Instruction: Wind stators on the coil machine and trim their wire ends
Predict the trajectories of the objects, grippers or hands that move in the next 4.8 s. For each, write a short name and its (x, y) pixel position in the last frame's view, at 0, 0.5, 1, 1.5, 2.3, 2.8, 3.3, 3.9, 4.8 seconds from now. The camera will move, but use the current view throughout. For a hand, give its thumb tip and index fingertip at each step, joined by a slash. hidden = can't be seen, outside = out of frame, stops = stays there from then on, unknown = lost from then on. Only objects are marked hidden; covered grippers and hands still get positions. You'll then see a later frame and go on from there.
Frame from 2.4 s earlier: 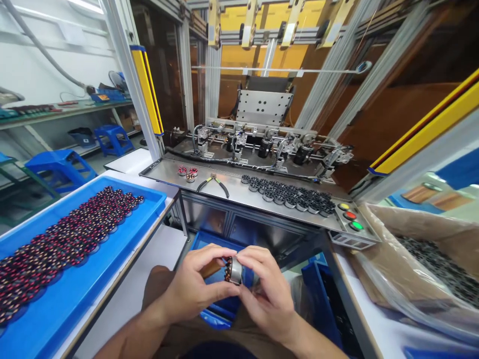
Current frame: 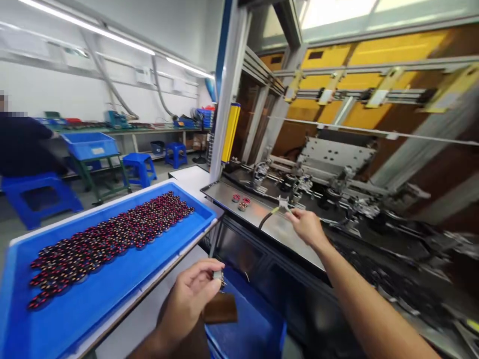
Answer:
copper-wound stator: (219, 278) (256, 279) (261, 287) (273, 305) (273, 308) (272, 310) (272, 315) stops
green and black wire cutters: (274, 211) (279, 234) (287, 276) outside outside outside outside (296, 340) outside
left hand: (226, 277)/(228, 268) (258, 276)/(257, 267) (263, 286)/(261, 273) (277, 319)/(275, 287) (273, 318)/(274, 294) (269, 313)/(275, 301) (268, 321)/(277, 306) (269, 334)/(275, 311) (265, 329)/(278, 307)

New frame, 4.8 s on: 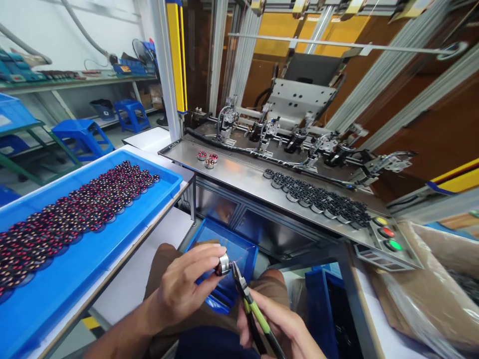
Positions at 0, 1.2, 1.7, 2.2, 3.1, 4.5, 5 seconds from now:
copper-wound stator: (222, 264) (217, 261) (164, 262) (86, 244) hidden hidden hidden
green and black wire cutters: (250, 304) (264, 288) (241, 169) (238, 169) (234, 168) (243, 169) (243, 169)
red copper-wound stator: (202, 156) (202, 156) (202, 156) (202, 156) (202, 156) (243, 269) (234, 255)
left hand: (220, 273)/(223, 258) (211, 267)/(220, 260) (163, 271)/(160, 244) (93, 244)/(92, 236) (168, 167)/(171, 162) (238, 278)/(237, 250) (231, 257)/(239, 248)
right hand: (268, 357)/(247, 285) (264, 314)/(254, 272) (245, 183)/(242, 168) unknown

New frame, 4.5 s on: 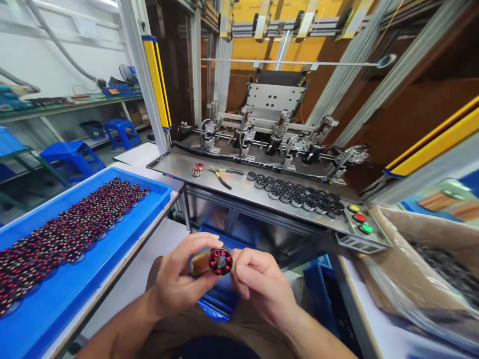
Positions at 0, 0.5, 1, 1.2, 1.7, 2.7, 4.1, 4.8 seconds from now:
red copper-wound stator: (221, 261) (214, 251) (214, 247) (214, 242) (215, 256) (210, 250) (202, 252) (204, 254)
left hand: (217, 271)/(209, 242) (212, 253)/(207, 238) (214, 250)/(209, 232) (213, 251)/(199, 216) (221, 273)/(207, 226) (217, 275)/(217, 234) (209, 260)/(204, 237) (211, 266)/(211, 239)
right hand: (243, 267)/(248, 287) (205, 290)/(211, 287) (209, 277)/(213, 273) (219, 289)/(219, 282) (223, 266)/(237, 284) (227, 255)/(229, 270) (220, 253)/(220, 266) (223, 253)/(218, 250)

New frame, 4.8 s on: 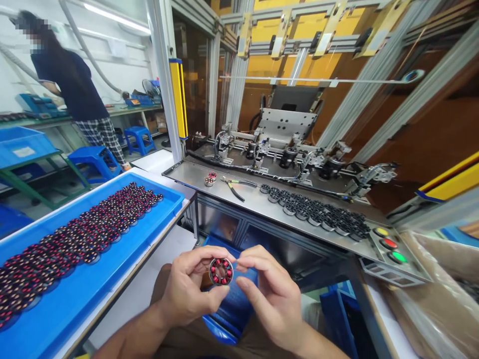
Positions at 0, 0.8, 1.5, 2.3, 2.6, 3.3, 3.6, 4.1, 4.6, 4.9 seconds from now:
red copper-wound stator: (221, 271) (237, 291) (231, 280) (232, 271) (230, 279) (234, 277) (231, 274) (239, 288) (236, 273) (238, 281)
left hand: (227, 285)/(230, 257) (245, 310)/(245, 275) (242, 294)/(229, 266) (213, 289)/(223, 273) (210, 286)/(230, 266) (241, 297)/(232, 259) (235, 290)/(233, 261) (228, 281)/(250, 289) (233, 291)/(239, 266) (215, 246)/(242, 263)
right hand: (242, 273)/(237, 270) (249, 323)/(235, 302) (247, 282)/(241, 289) (251, 262)/(245, 279) (249, 272)/(242, 284) (244, 260)/(245, 282) (242, 257)/(243, 277) (256, 287)/(246, 290) (254, 278)/(245, 281) (250, 272)/(243, 282)

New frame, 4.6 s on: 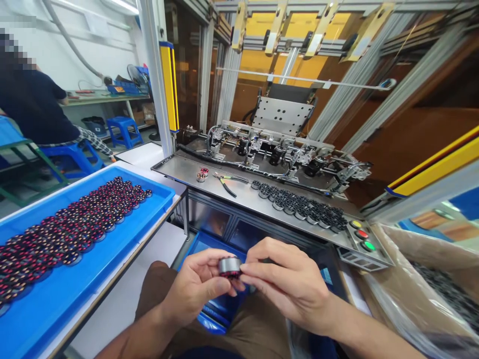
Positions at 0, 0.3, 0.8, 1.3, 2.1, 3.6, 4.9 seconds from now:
red copper-wound stator: (230, 267) (232, 275) (223, 267) (222, 263) (227, 265) (237, 260) (237, 262)
left hand: (227, 285)/(233, 260) (209, 241)/(235, 257) (207, 244)/(223, 245) (203, 258)/(210, 236) (219, 234)/(251, 276) (236, 278)/(237, 244) (241, 274)/(240, 250)
right hand: (247, 270)/(239, 274) (244, 266)/(237, 276) (244, 253)/(242, 268) (245, 248)/(244, 265) (247, 250)/(247, 267) (261, 261)/(232, 269) (262, 260)/(259, 274)

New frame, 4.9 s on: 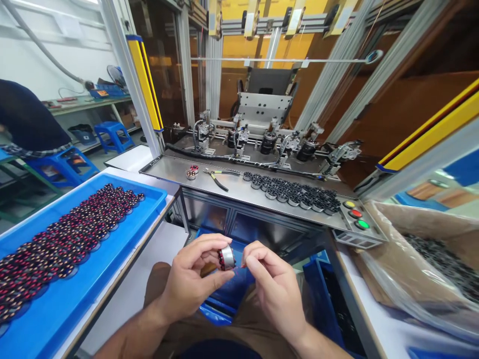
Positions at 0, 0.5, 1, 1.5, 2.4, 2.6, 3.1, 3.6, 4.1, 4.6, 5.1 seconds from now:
green and black wire cutters: (216, 177) (216, 177) (216, 177) (216, 177) (214, 179) (217, 181) (247, 247) (234, 302) (215, 287) (221, 288) (217, 290)
red copper-wound stator: (226, 258) (217, 258) (209, 260) (187, 257) (132, 255) (134, 257) (166, 254) (190, 252) (185, 262) (191, 260) (193, 267)
left hand: (231, 270)/(228, 246) (215, 264)/(223, 240) (211, 269)/(216, 253) (189, 266)/(191, 246) (141, 260)/(133, 247) (144, 262)/(135, 250) (169, 265)/(162, 249) (190, 265)/(191, 248) (184, 273)/(186, 255) (189, 272)/(192, 256) (191, 282)/(192, 263)
right hand: (250, 253)/(250, 268) (232, 262)/(228, 271) (240, 243)/(244, 252) (206, 255)/(205, 262) (215, 182)/(217, 177) (217, 185)/(220, 178) (249, 246)/(233, 238) (230, 332)/(222, 284) (223, 309)/(203, 271) stops

